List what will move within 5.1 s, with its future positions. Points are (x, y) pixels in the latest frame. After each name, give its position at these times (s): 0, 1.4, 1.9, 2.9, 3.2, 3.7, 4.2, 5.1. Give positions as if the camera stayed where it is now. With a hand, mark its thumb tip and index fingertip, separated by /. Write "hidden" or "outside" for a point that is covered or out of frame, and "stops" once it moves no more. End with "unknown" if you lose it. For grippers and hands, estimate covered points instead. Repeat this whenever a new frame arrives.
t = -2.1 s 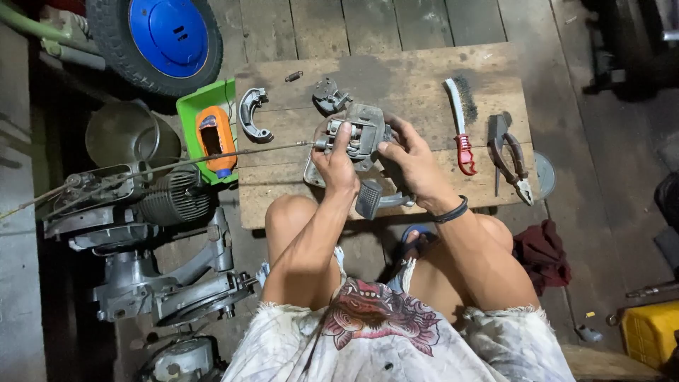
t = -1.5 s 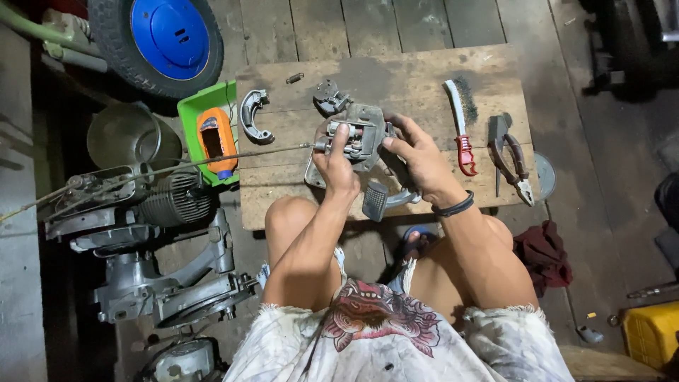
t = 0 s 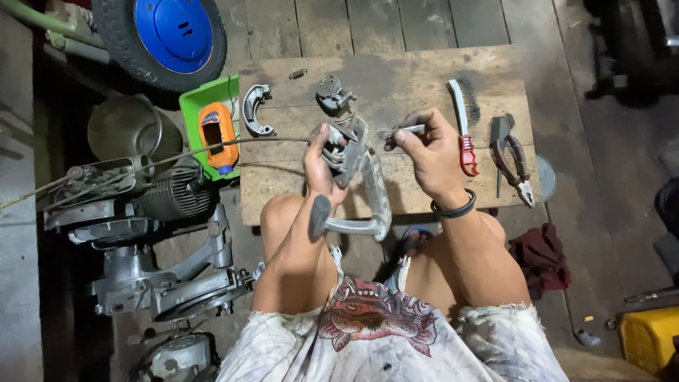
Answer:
small metal wrench: (407, 132) (392, 135) (394, 125) (395, 130) (388, 132) (393, 129) (387, 132) (373, 139)
right hand: (399, 132)/(405, 124) (371, 137)/(377, 133) (371, 124)/(376, 128) (373, 135)/(379, 130) (369, 138)/(377, 133) (378, 128)/(380, 127) (371, 130)/(374, 128) (355, 134)/(359, 137)

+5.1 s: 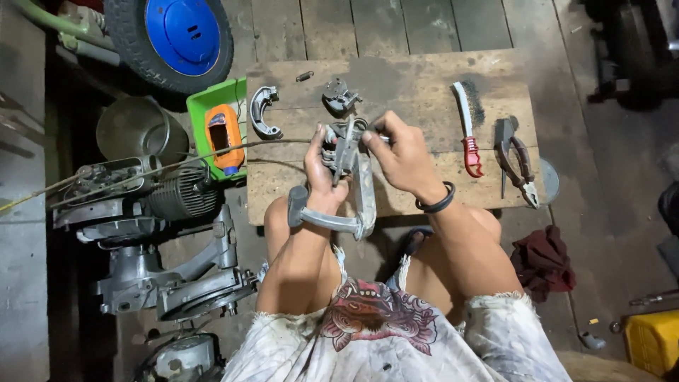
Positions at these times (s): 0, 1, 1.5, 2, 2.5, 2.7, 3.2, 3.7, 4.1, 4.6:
metal brake pedal assembly with cable: (351, 161) (352, 161) (353, 162) (354, 161) (354, 162) (354, 162) (351, 160) (349, 161) (352, 162) (365, 169)
small metal wrench: (380, 138) (391, 130) (379, 136) (379, 133) (382, 139) (395, 125) (377, 131) (378, 133) (383, 131) (381, 113)
left hand: (322, 125)/(331, 136) (321, 127)/(329, 139) (326, 126)/(335, 137) (328, 121)/(336, 136) (325, 123)/(332, 141) (323, 124)/(334, 141) (320, 126)/(327, 134) (319, 126)/(324, 137) (323, 129)/(332, 140) (346, 126)/(353, 137)
right hand: (363, 133)/(366, 136) (377, 129)/(381, 128) (364, 134)/(372, 136) (368, 139)/(371, 136) (367, 141)/(367, 140) (383, 122)/(386, 121) (368, 135)/(369, 132) (372, 132)/(372, 131) (370, 135)/(374, 135) (383, 108)/(381, 108)

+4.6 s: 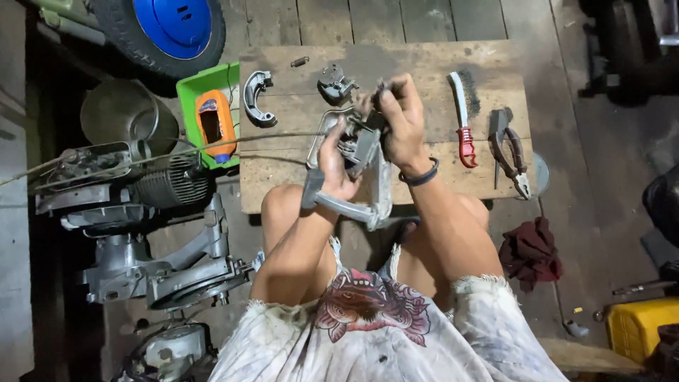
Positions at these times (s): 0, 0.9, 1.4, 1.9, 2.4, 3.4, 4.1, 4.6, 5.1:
metal brake pedal assembly with cable: (363, 154) (361, 139) (326, 154) (315, 157) (311, 162) (320, 176) stops
small metal wrench: (381, 95) (398, 93) (391, 103) (388, 109) (374, 129) (376, 137) (384, 130) (380, 134) (378, 136)
left hand: (344, 109)/(351, 121) (379, 156)/(371, 116) (368, 150)/(357, 117) (343, 159)/(331, 135) (343, 164)/(333, 142) (356, 174)/(344, 155) (352, 170)/(338, 153) (355, 174)/(342, 154) (356, 177)/(342, 155)
right hand: (383, 90)/(381, 91) (405, 79)/(398, 88) (394, 93)/(390, 98) (385, 114)/(389, 112) (368, 139)/(379, 136) (376, 143)/(391, 144) (380, 134)/(389, 136) (370, 139)/(382, 141) (372, 140)/(382, 141)

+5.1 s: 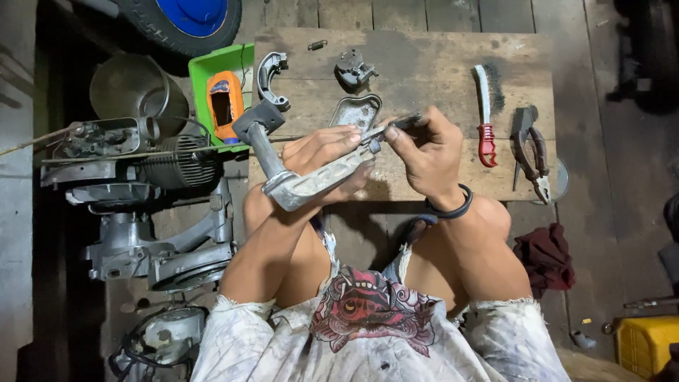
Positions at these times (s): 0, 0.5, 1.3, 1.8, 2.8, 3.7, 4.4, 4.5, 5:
small metal wrench: (401, 123) (401, 125) (404, 124) (401, 126) (408, 117) (388, 155) stops
left hand: (376, 165)/(363, 140) (377, 167)/(368, 141) (379, 162)/(364, 140) (382, 161)/(368, 139) (369, 161)/(353, 134) (359, 179)/(359, 136) (362, 182)/(364, 139) (368, 174)/(365, 137) (365, 176)/(364, 140)
right hand: (394, 127)/(404, 129) (398, 131)/(410, 134) (400, 132)/(415, 135) (399, 133)/(410, 134) (414, 119)/(425, 93) (383, 142)/(383, 137) (383, 142)/(382, 123) (383, 146)/(382, 128) (382, 145)/(380, 131)

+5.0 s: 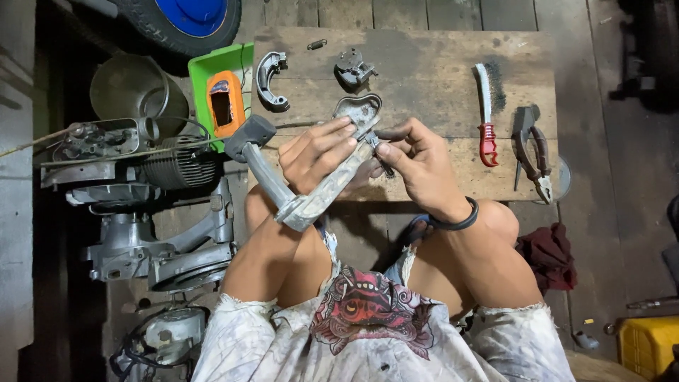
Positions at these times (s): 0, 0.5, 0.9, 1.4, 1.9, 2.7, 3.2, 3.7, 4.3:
small metal wrench: (384, 160) (391, 159) (389, 158) (387, 151) (388, 151) (389, 150) stops
left hand: (360, 179)/(360, 143) (369, 182)/(366, 144) (360, 173)/(358, 142) (379, 190)/(367, 149) (364, 195)/(368, 146) (383, 170)/(370, 147) (385, 184)/(374, 149) (378, 187)/(373, 149) (380, 183)/(370, 143)
right hand: (379, 148)/(377, 133) (383, 144)/(382, 136) (384, 145)/(379, 134) (385, 149)/(383, 142) (389, 150)/(388, 141) (394, 145)/(391, 143) stops

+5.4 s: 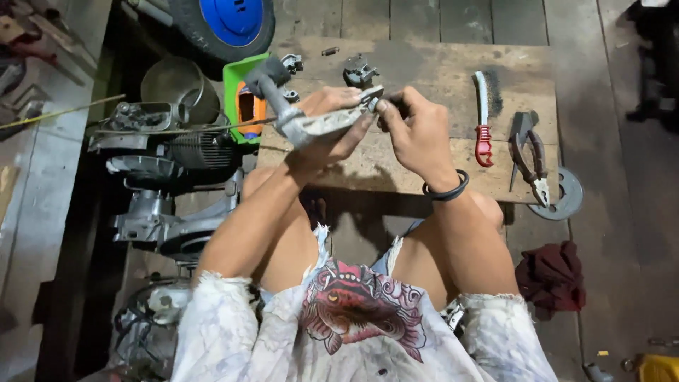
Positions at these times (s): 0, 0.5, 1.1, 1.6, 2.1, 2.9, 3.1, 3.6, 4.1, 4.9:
metal brake pedal assembly with cable: (331, 120) (324, 119) (315, 120) (319, 123) (323, 115) (322, 113) (322, 115) (322, 114) (323, 114) (327, 117)
small metal wrench: (379, 104) (386, 105) (372, 117) (368, 122) (375, 114) (370, 116) (375, 114) (376, 114) (372, 116) (375, 124)
left hand: (373, 116)/(362, 101) (343, 112)/(338, 105) (345, 113)/(340, 110) (350, 119)/(344, 116) (354, 106)/(346, 108) (356, 110)/(347, 114) (359, 111)/(348, 115) (358, 105)/(347, 107) (359, 108)/(349, 108) (366, 116)/(356, 115)
right hand: (382, 102)/(383, 111) (390, 104)/(389, 102) (382, 119)/(381, 114) (376, 124)/(380, 120) (382, 118)/(388, 111) (377, 119)/(382, 114) (381, 117)/(384, 112) (383, 118)/(387, 112) (378, 119)/(381, 114) (380, 124)/(382, 119)

